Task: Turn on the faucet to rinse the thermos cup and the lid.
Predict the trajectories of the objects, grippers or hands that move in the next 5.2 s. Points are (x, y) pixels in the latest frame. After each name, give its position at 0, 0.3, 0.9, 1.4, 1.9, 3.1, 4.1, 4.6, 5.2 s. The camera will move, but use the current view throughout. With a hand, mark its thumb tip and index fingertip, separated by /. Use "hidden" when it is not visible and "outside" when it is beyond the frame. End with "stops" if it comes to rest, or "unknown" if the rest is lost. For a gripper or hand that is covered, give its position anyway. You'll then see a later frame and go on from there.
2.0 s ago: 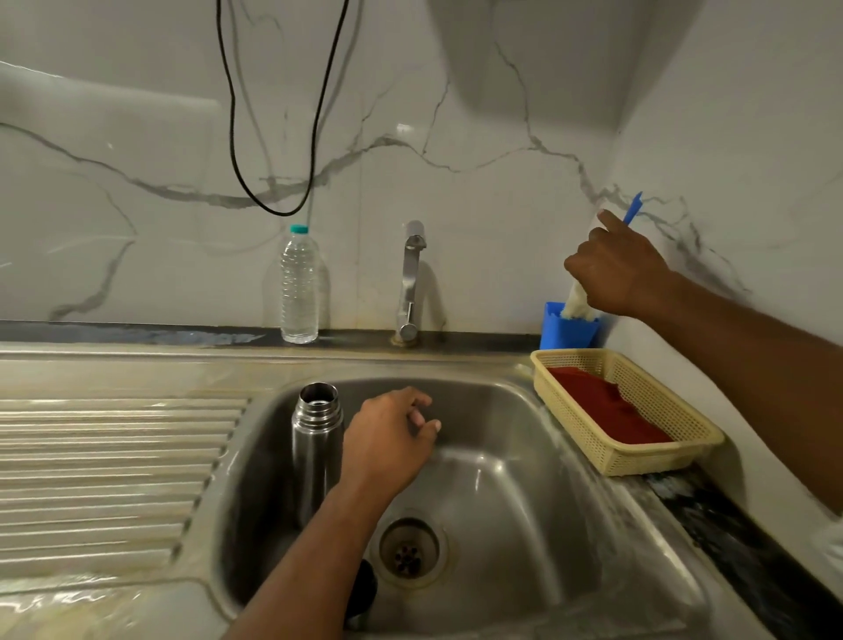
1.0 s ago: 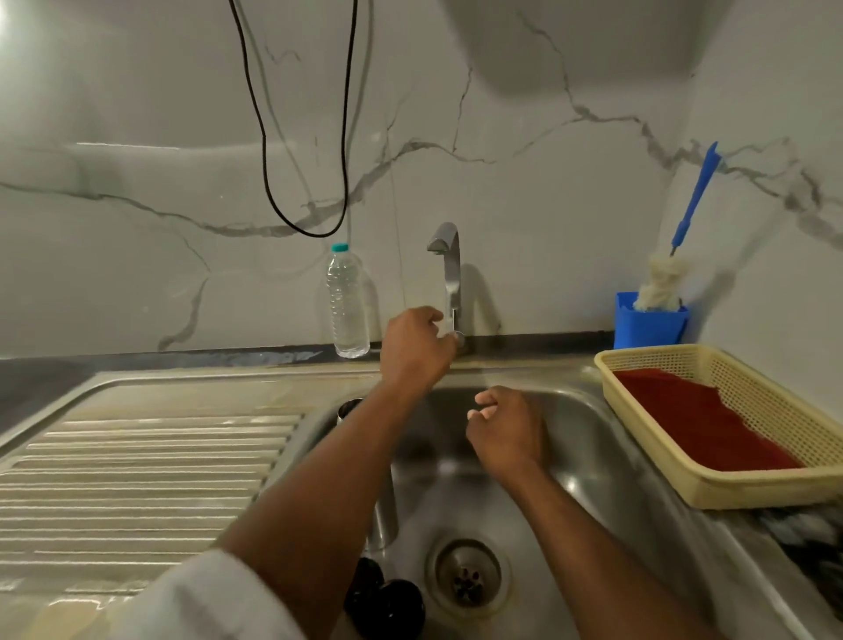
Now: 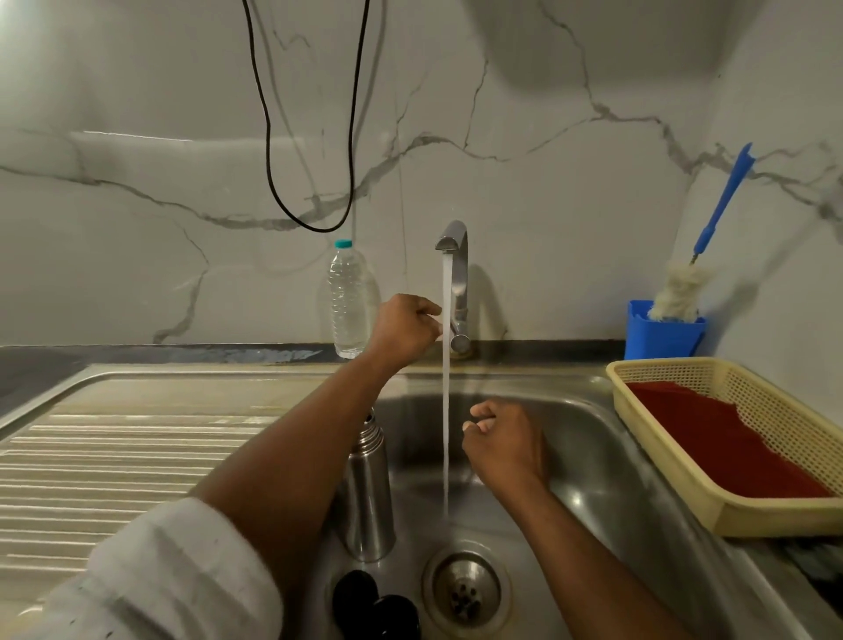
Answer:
stainless steel thermos body: (369, 491) (369, 491) (438, 413) (450, 463) (432, 471) (411, 470) (412, 418) (420, 403) (420, 401)
left hand: (432, 327)/(438, 320) (405, 424)/(368, 368) (441, 364)/(424, 363) (462, 357)/(462, 361) (453, 363)/(455, 366) (449, 346)/(447, 349) (453, 340)/(452, 337) (463, 354)/(435, 356) (464, 348)/(436, 348)
right hand: (470, 424)/(474, 411) (464, 429)/(469, 415) (406, 466)/(457, 401) (419, 457)/(446, 425) (419, 463)/(434, 438) (412, 459)/(427, 435) (426, 443)/(444, 421) (434, 446)/(475, 407) (435, 446)/(475, 395)

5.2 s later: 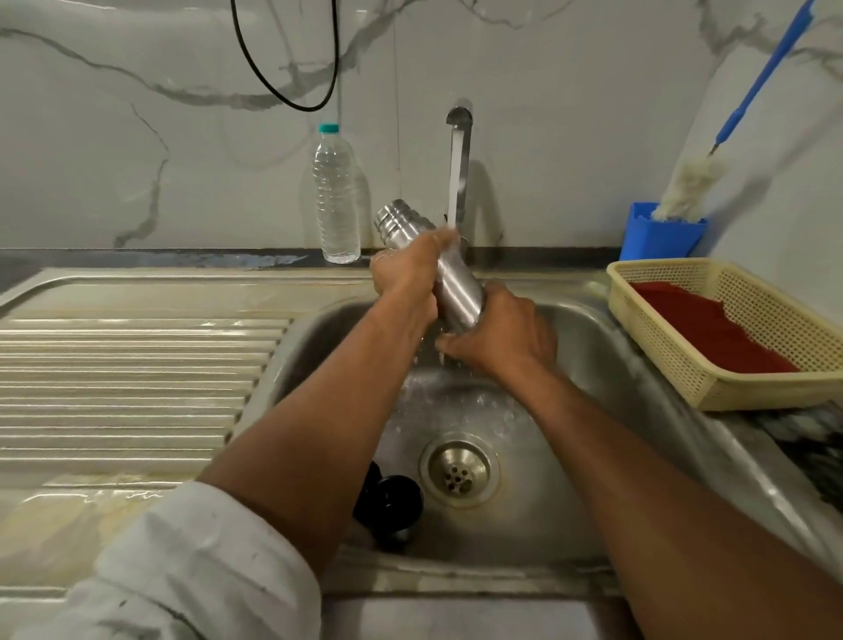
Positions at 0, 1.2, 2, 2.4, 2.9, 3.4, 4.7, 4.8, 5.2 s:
stainless steel thermos body: (444, 274) (434, 268) (434, 254) (429, 294) (420, 317) (430, 348) (455, 321) (447, 328) (451, 327)
left hand: (465, 246)/(432, 248) (457, 232)/(446, 229) (451, 203)/(406, 192) (402, 306)/(370, 290) (425, 325)/(383, 288) (444, 302)/(415, 259) (392, 305)/(389, 291) (391, 307)/(388, 294) (386, 311)/(387, 297)
right hand: (434, 344)/(473, 296) (403, 331)/(446, 284) (442, 295)/(446, 297) (479, 258)/(509, 269) (429, 372)/(430, 303) (405, 348)/(428, 296) (425, 324)/(465, 277) (417, 337)/(451, 283) (417, 337)/(453, 285)

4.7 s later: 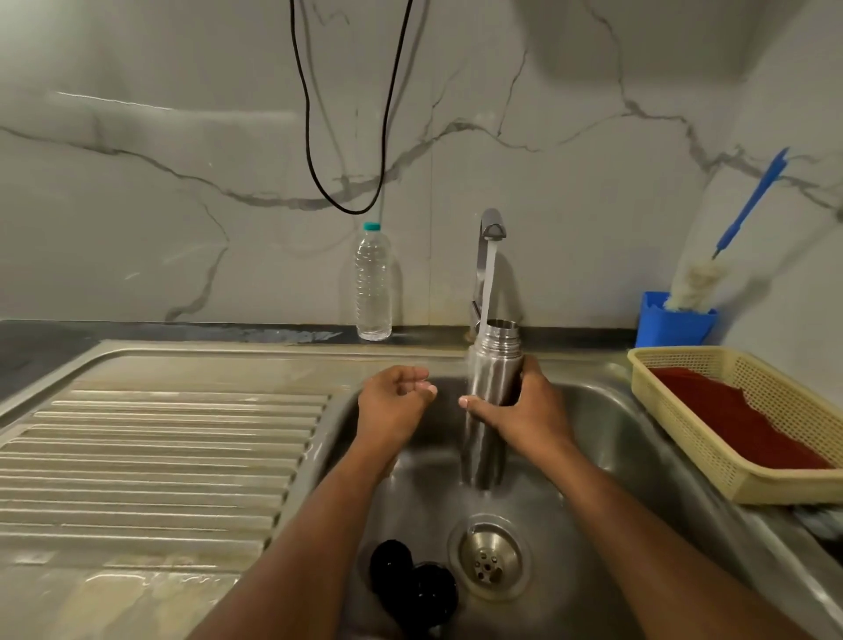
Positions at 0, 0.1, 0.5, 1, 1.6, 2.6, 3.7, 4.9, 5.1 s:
stainless steel thermos body: (489, 402) (482, 409) (485, 408) (556, 481) (543, 402) (499, 441) (561, 485) (479, 355) (445, 327)
left hand: (428, 384)/(425, 371) (427, 387)/(424, 373) (422, 390)/(422, 376) (413, 404)/(414, 387) (415, 403)/(415, 384) (409, 408)/(409, 386) (454, 411)/(435, 390) (462, 432)/(445, 383) (444, 423)/(422, 387)
right hand: (461, 405)/(497, 360) (454, 417)/(484, 366) (454, 417)/(486, 367) (528, 513)/(505, 454) (511, 461)/(504, 421) (467, 438)/(499, 411) (511, 499)/(513, 452) (504, 382)/(497, 265) (449, 332)/(525, 253)

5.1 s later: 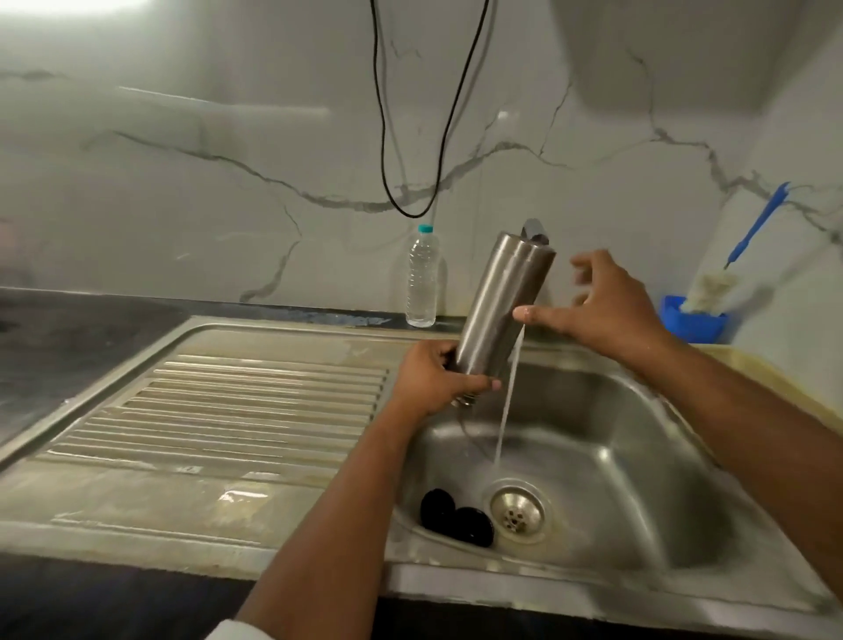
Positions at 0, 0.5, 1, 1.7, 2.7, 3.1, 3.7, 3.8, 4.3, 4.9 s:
stainless steel thermos body: (502, 314) (416, 308) (313, 327) stops
steel cup lid with black lining: (472, 528) (472, 528) (472, 528) (472, 528) (472, 528) (495, 531) (524, 379) (521, 378) (515, 376) (514, 373)
left hand: (495, 390)/(475, 363) (414, 383)/(392, 344) (324, 399)/(315, 361) (324, 399)/(312, 347) (443, 436)/(428, 416) (463, 435)/(446, 414) (506, 382)/(506, 360) (510, 380)/(506, 357) (513, 365)/(504, 354) (506, 358)/(512, 350)
right hand: (509, 317)/(568, 259) (404, 337)/(420, 316) (300, 357)/(329, 323) (297, 373)/(329, 330) (464, 533)/(482, 511) (464, 546)/(486, 527) (528, 369)/(535, 369) (526, 366)/(530, 370) (517, 390)/(517, 353) (519, 360)/(517, 364)

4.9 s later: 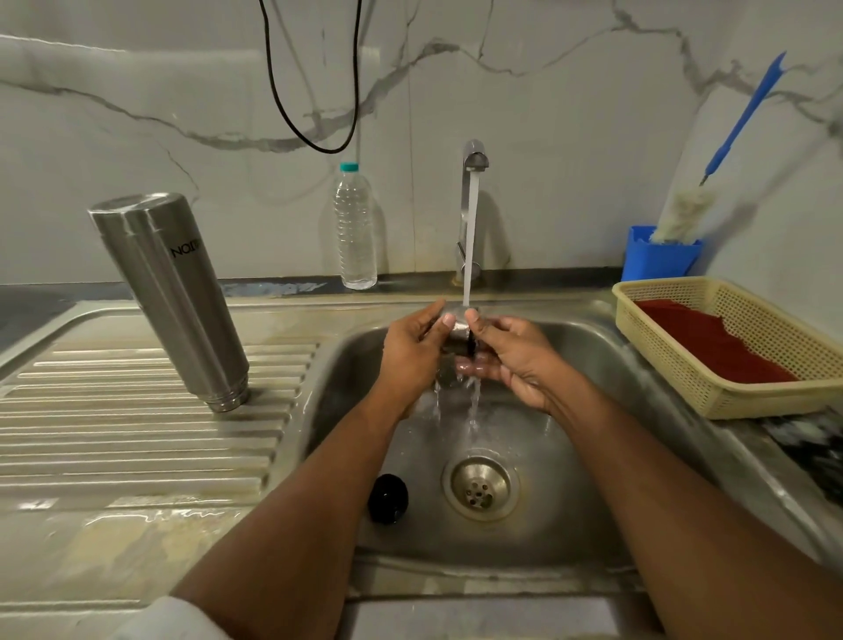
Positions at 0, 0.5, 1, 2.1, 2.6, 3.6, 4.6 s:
left hand: (449, 316)/(457, 306) (460, 320)/(466, 318) (464, 328)/(455, 308) (428, 348)/(436, 336) (427, 347)/(433, 335) (478, 367)/(460, 346) (479, 351)/(461, 340)
right hand: (462, 318)/(464, 322) (474, 303)/(473, 328) (480, 309)/(486, 323) (458, 353)/(479, 323) (458, 350)/(478, 328) (455, 340)/(466, 318) (456, 323)/(463, 315)

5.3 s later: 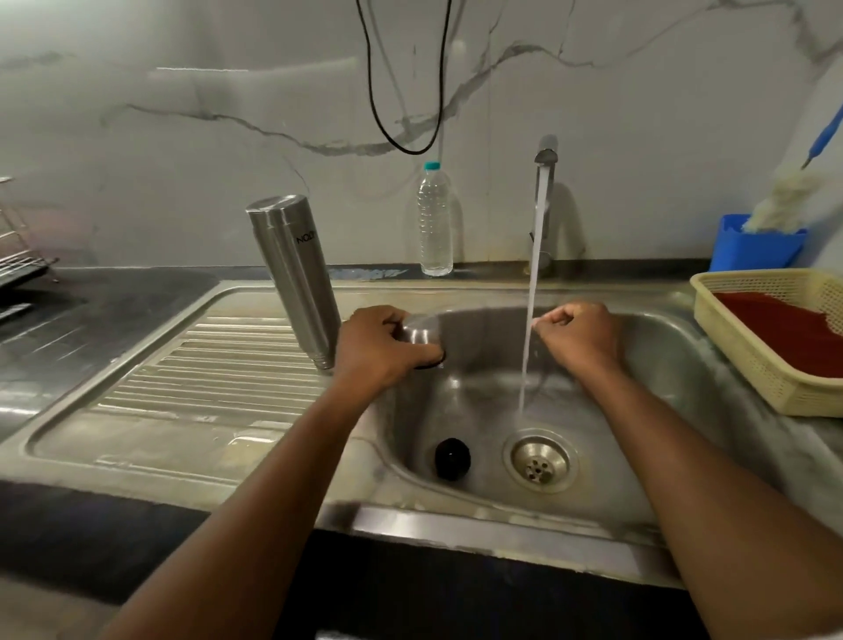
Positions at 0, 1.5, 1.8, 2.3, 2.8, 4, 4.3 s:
steel cup lid with black lining: (420, 340) (313, 381) stops
black thermos stopper: (452, 458) (451, 460) (498, 371) (532, 322) (520, 321) (526, 313) (538, 312)
left hand: (441, 354)/(417, 331) (461, 472)/(453, 445) (503, 378)/(492, 362) (518, 313)/(528, 310) (514, 303)/(525, 311) (508, 306)/(522, 301) (525, 309)/(524, 290)
right hand: (537, 323)/(539, 329) (526, 335)/(534, 344) (551, 331)/(549, 333) (538, 328)/(540, 303) (530, 319)/(530, 305) (534, 327)/(539, 301) (555, 310)/(543, 321)

